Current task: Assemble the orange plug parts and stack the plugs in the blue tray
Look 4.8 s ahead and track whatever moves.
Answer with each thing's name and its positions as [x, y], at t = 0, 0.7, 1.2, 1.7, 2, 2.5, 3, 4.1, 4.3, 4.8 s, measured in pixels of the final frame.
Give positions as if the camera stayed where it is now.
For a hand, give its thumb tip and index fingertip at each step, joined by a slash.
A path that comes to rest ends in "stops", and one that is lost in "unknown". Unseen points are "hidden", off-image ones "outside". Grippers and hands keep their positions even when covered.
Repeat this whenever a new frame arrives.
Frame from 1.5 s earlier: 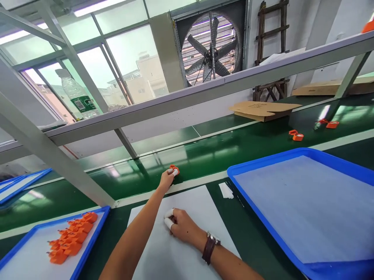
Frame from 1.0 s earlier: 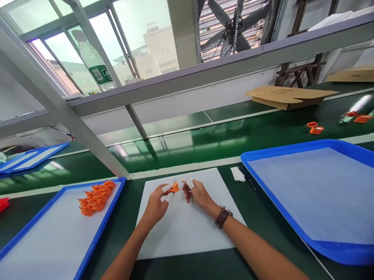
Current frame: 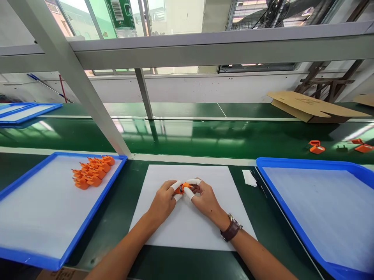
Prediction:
orange plug: [183, 187] [183, 189] [167, 176] [50, 177] [62, 186] hidden hidden hidden hidden hidden
left hand: [177, 192]/[184, 182] [179, 193]/[186, 185] [168, 176]/[170, 176] [63, 177]/[47, 175] [71, 188]/[64, 184] [100, 171]/[99, 161] [182, 191]/[188, 184] [183, 201]/[185, 195] [177, 196]/[186, 190] [179, 184]/[187, 180]
right hand: [187, 189]/[185, 184] [185, 190]/[185, 187] [192, 178]/[188, 185] [187, 190]/[184, 185] [188, 192]/[184, 185] [188, 193]/[184, 186] [190, 195]/[184, 189] [199, 195]/[193, 196] [196, 193]/[189, 191] [193, 183]/[192, 185]

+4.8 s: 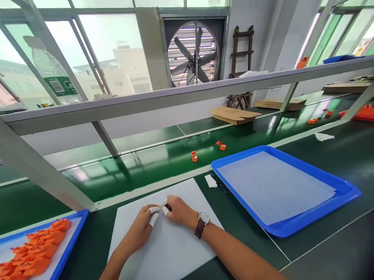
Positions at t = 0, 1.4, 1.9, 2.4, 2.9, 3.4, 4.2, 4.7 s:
orange plug: [194, 156] [157, 208] [147, 218] [147, 221] [153, 216] [154, 218] stops
left hand: [152, 217]/[159, 209] [161, 215]/[160, 204] [148, 217]/[151, 210] [149, 220]/[150, 215] [152, 225]/[153, 207] [156, 225]/[156, 211] [154, 226]/[154, 211] [158, 227]/[157, 214]
right hand: [167, 209]/[166, 212] [166, 193]/[162, 202] [156, 222]/[154, 217] [153, 220]/[154, 226] [161, 215]/[159, 209] [161, 219]/[154, 217] [160, 217]/[159, 213] [160, 221]/[157, 218]

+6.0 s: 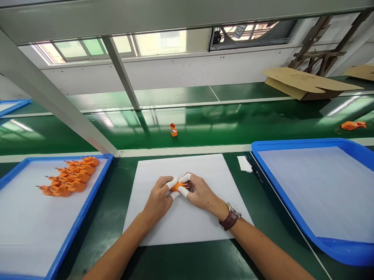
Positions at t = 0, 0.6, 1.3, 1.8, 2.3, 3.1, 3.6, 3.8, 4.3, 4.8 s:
orange plug: [178, 186] [174, 184] [177, 186] [173, 182] [37, 206] hidden hidden hidden hidden hidden
orange plug: [174, 131] [174, 131] [174, 131] [174, 131] [174, 131] [174, 131] [121, 127] [142, 126] [191, 186] [169, 189]
left hand: [176, 190]/[179, 182] [175, 189]/[176, 177] [176, 189]/[179, 179] [176, 189]/[174, 175] [58, 198]/[48, 193] [121, 172]/[116, 161] [144, 126]/[141, 122] [148, 128]/[146, 127] [190, 196]/[186, 180] [170, 186]/[170, 178]
right hand: [181, 189]/[179, 186] [181, 184]/[180, 179] [180, 189]/[178, 186] [189, 169]/[183, 174] [184, 179]/[183, 186] [182, 184]/[178, 182] [185, 181]/[180, 183] [185, 181]/[181, 183] [192, 169]/[186, 173] [178, 196]/[176, 187]

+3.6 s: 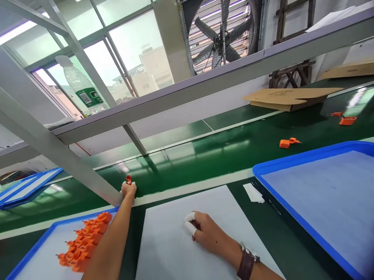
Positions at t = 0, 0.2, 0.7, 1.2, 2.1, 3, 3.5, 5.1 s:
orange plug: [129, 180] [146, 175] [193, 247] [160, 254] [166, 241] [167, 240] [165, 238] hidden
left hand: [150, 172]/[147, 168] [153, 172]/[152, 172] [194, 246]/[190, 226] [176, 235]/[175, 225] [179, 242]/[179, 226] [181, 243]/[182, 230] [182, 239]/[179, 222] unknown
right hand: [190, 226]/[186, 229] [191, 226]/[187, 230] [192, 211]/[189, 216] [182, 247]/[180, 236] [187, 234]/[183, 227] [183, 238]/[180, 231] [186, 218]/[185, 226] [182, 236]/[181, 234]

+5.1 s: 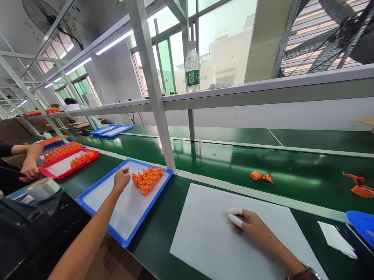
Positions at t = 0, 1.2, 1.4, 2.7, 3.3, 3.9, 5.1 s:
orange plug: [260, 177] [244, 186] [234, 206] [228, 209] [233, 211] [233, 211] [190, 183]
right hand: [230, 215]/[226, 214] [241, 208]/[238, 198] [246, 206]/[238, 203] [232, 215]/[230, 208] [236, 215]/[232, 209] [234, 215]/[233, 212] [243, 207]/[236, 211]

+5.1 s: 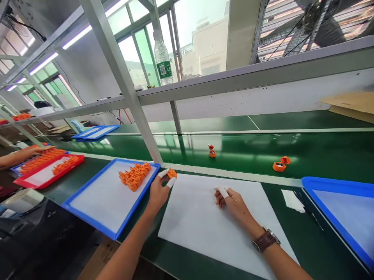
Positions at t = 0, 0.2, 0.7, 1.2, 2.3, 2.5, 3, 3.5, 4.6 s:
orange plug: [172, 173] [130, 163] hidden hidden hidden hidden hidden hidden hidden
orange plug: [212, 152] [212, 152] [212, 152] [212, 152] [238, 150] [236, 150] [258, 175] [229, 182] [201, 188]
orange plug: [280, 165] [280, 165] [280, 165] [280, 165] [280, 165] [274, 155] [264, 184] [237, 185] [237, 185]
left hand: [173, 178]/[169, 170] [135, 167]/[129, 162] unknown
right hand: [219, 188]/[215, 192] [218, 190]/[215, 195] [216, 193]/[213, 197] [214, 193]/[212, 196] [216, 194]/[214, 193] [210, 205]/[213, 199] [210, 203]/[210, 201] [217, 195]/[211, 193] [208, 198]/[207, 196]

